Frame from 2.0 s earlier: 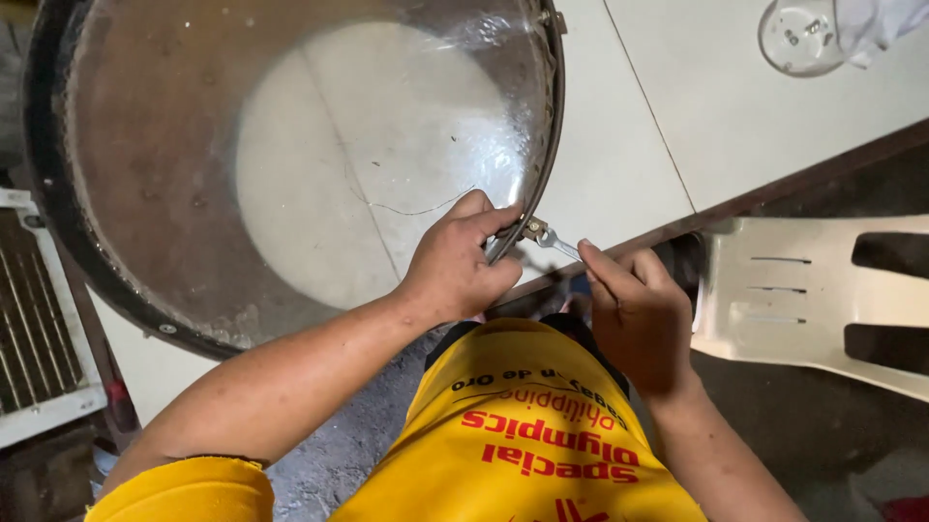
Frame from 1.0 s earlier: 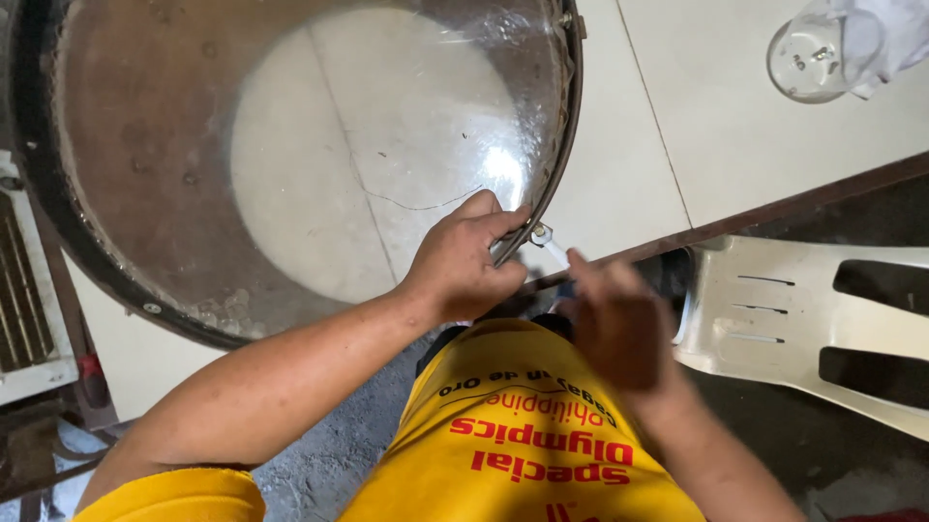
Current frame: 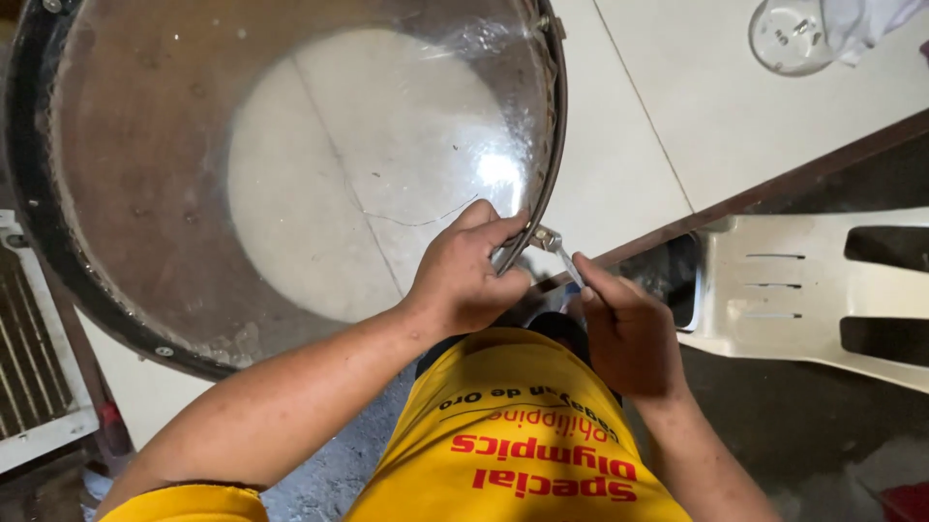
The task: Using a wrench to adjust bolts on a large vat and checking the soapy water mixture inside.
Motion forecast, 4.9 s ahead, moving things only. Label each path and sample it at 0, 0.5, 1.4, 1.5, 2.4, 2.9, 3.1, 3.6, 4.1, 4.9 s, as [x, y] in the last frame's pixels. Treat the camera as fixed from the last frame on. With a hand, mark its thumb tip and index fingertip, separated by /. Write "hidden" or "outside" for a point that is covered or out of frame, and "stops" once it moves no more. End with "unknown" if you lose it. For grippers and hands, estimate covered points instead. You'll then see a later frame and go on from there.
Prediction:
silver open-end wrench: [570, 267] [542, 277] [616, 224] [608, 241] [561, 275] [555, 274] [551, 277] [573, 211] [626, 223] [575, 236]
left hand: [516, 271]/[527, 224] [512, 268]/[529, 218] [511, 272]/[549, 231] [510, 271]/[551, 231] [512, 264]/[533, 219] [517, 265]/[533, 214] [515, 266]/[532, 212] [520, 273]/[545, 226] [518, 266]/[544, 227] [523, 258]/[534, 215]
right hand: [586, 291]/[574, 254] [540, 312]/[540, 257] [636, 219]/[621, 223] [626, 255]/[615, 250] [573, 295]/[565, 278] [560, 295]/[558, 277] [556, 294]/[551, 279] [623, 183]/[572, 203] [583, 247]/[595, 233] [560, 233]/[549, 226]

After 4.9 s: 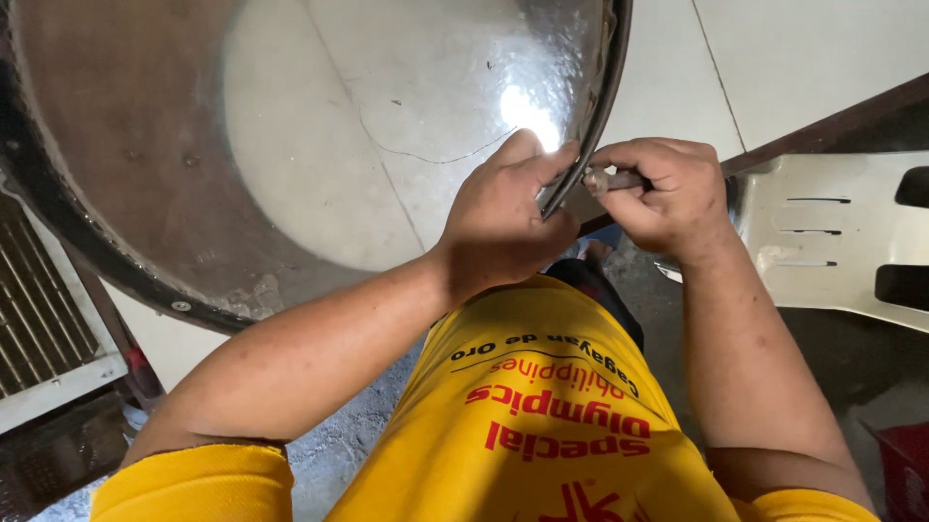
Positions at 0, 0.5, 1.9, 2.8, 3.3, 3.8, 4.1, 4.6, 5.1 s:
silver open-end wrench: [627, 180] [613, 182] [628, 160] [600, 213] [613, 206] [618, 142] [662, 178] [615, 209] [598, 212]
left hand: [571, 207]/[581, 154] [566, 206]/[576, 151] [562, 225]/[579, 157] [559, 220]/[578, 154] [569, 215]/[588, 154] [548, 219]/[583, 184] [558, 214]/[588, 158] [564, 214]/[590, 156] [563, 210]/[584, 148]
right hand: [608, 176]/[596, 167] [600, 173]/[596, 169] [575, 181]/[601, 164] [606, 238]/[585, 238] [612, 233]/[586, 236] [650, 122]/[627, 125] [681, 191]/[679, 205] [628, 230]/[621, 232] [593, 236]/[591, 253]

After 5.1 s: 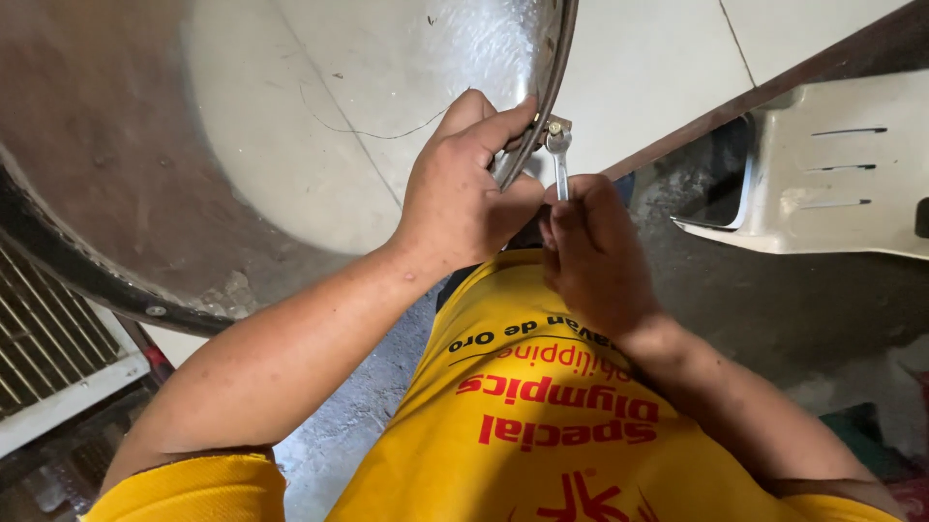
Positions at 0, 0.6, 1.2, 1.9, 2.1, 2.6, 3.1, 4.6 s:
silver open-end wrench: [562, 177] [583, 100] [589, 175] [578, 164] [611, 105] [616, 142] [561, 179] [580, 174]
right hand: [559, 203]/[558, 223] [614, 68]/[595, 82] [613, 200]/[598, 183] [580, 201]/[585, 172] [663, 102]/[622, 99] [642, 158]/[629, 143] [561, 225]/[565, 209] [593, 200]/[588, 208]

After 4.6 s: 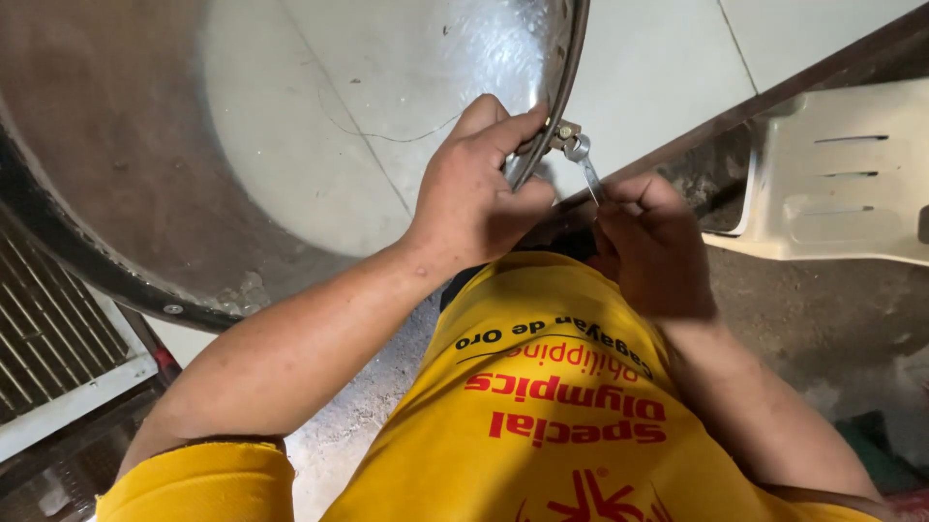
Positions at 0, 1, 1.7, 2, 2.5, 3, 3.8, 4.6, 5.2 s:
silver open-end wrench: [592, 180] [607, 153] [619, 133] [583, 133] [579, 123] [581, 117] stops
left hand: [537, 183]/[547, 111] [539, 180]/[548, 111] [533, 178]/[558, 134] [536, 180]/[553, 134] [530, 181]/[535, 155] [535, 179]/[531, 144] [535, 177]/[533, 146] [532, 180]/[536, 138] [537, 178]/[537, 146]
right hand: [605, 206]/[600, 213] [626, 178]/[620, 163] [564, 159]/[584, 130] [568, 136]/[570, 142] [559, 132]/[565, 125] [561, 130]/[568, 118] [555, 129]/[569, 118] [575, 129]/[572, 111] [562, 136]/[583, 114]

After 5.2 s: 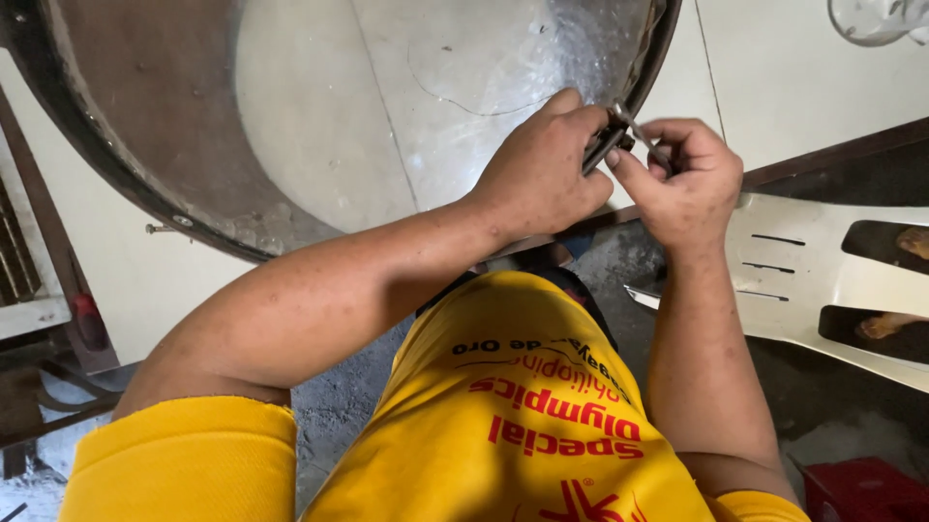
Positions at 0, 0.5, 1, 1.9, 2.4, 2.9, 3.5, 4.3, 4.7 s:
silver open-end wrench: [643, 139] [639, 144] [644, 137] [660, 148] [612, 144] [541, 145] [603, 128] hidden hidden
left hand: [605, 171]/[605, 146] [603, 188]/[609, 147] [590, 177]/[595, 139] [608, 187]/[600, 107] [645, 183]/[672, 172] [527, 182]/[530, 156] [557, 159]/[557, 168] [636, 103]/[647, 116] [631, 123]/[648, 139]
right hand: [617, 149]/[641, 133] [624, 151]/[634, 135] [622, 152]/[647, 124] [671, 168]/[661, 144] [601, 201]/[631, 167] [710, 118]/[718, 98] [675, 51]/[680, 5] stops

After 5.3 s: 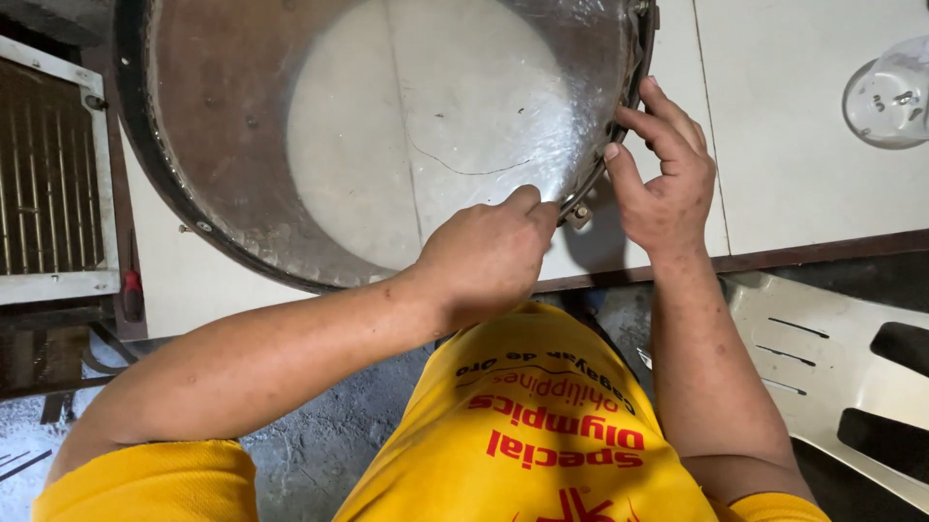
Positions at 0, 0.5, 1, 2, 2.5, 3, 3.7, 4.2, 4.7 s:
silver open-end wrench: hidden hidden hidden hidden [584, 173] [603, 144] [663, 65] [568, 93] [485, 201]
left hand: [519, 248]/[541, 232] [543, 283]/[548, 210] [512, 262]/[539, 222] [581, 186]/[595, 201] [614, 170]/[607, 192] [646, 140]/[626, 155] [711, 55]/[660, 100] [614, 84]/[592, 134] [531, 199]/[522, 217]
right hand: [610, 143]/[622, 110] [610, 144]/[622, 108] [613, 147]/[623, 108] [604, 154]/[617, 113] [611, 155]/[622, 110] [622, 144]/[625, 120] [622, 138]/[625, 132] [617, 145]/[629, 114] [616, 143]/[627, 119]

